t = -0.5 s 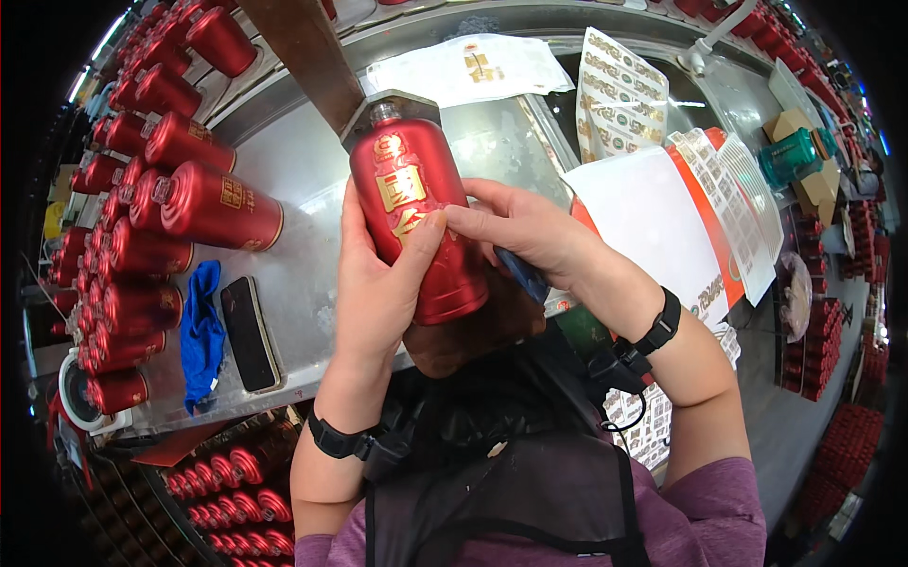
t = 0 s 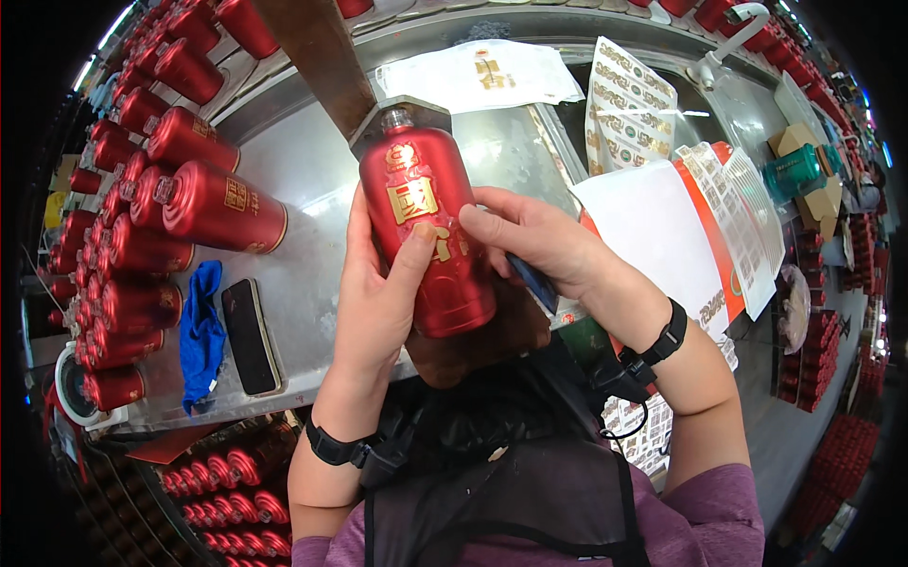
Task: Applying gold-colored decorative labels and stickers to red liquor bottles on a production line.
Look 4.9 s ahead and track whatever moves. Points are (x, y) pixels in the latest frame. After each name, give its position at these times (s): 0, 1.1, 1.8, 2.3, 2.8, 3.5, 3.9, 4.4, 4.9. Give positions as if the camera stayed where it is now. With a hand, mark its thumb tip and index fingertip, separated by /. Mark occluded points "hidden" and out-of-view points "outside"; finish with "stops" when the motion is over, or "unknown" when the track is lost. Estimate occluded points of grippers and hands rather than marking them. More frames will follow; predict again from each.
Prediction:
dark blue scraper card: (532, 282) (543, 294) (428, 159) (454, 282) (500, 206) (468, 237) (467, 263) (455, 232) (458, 118)
left hand: (434, 227)/(389, 172) (434, 242)/(378, 187) (490, 301)/(371, 200) (505, 337)/(375, 201) (496, 332)/(375, 213) (499, 332)/(376, 211) (502, 342)/(381, 215) (503, 348)/(378, 218) (501, 350)/(385, 223)
right hand: (459, 223)/(444, 205) (471, 238)/(458, 209) (422, 178)/(410, 150) (487, 300)/(445, 298) (490, 210)/(484, 183) (502, 278)/(449, 259) (514, 274)/(453, 242) (451, 201)/(432, 180) (459, 158)/(438, 136)

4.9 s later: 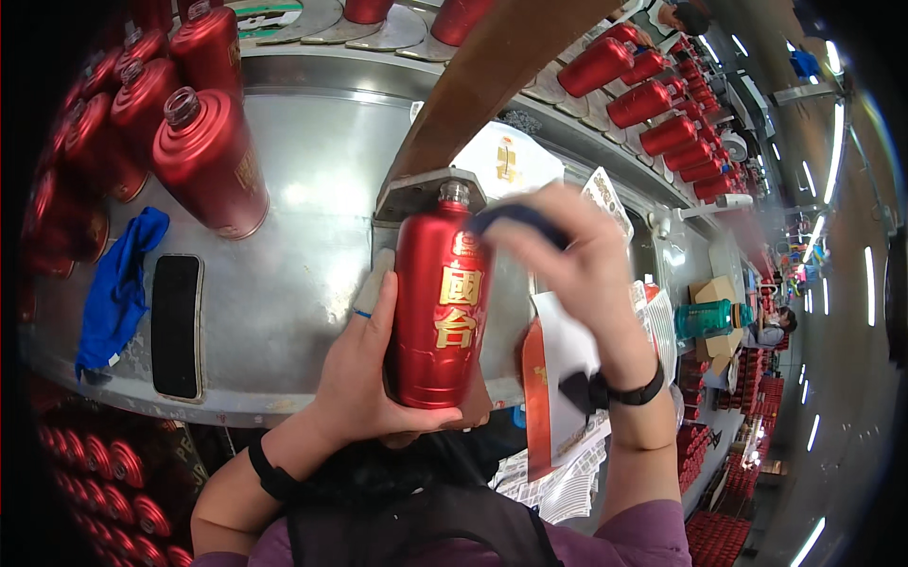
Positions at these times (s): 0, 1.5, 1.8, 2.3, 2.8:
red liquor bottle with gold characters: (440, 303) (425, 289) stops
dark blue scraper card: (518, 224) (646, 428) (648, 410) (617, 439) (632, 398)
left hand: (449, 421)/(388, 275) (403, 367)/(432, 299) (409, 365)/(445, 292) (414, 365)/(450, 286) (387, 420)/(392, 381)
right hand: (500, 257)/(493, 230) (667, 408)/(649, 411) (664, 389)/(652, 395) (626, 406)/(616, 418) (635, 356)/(635, 348)

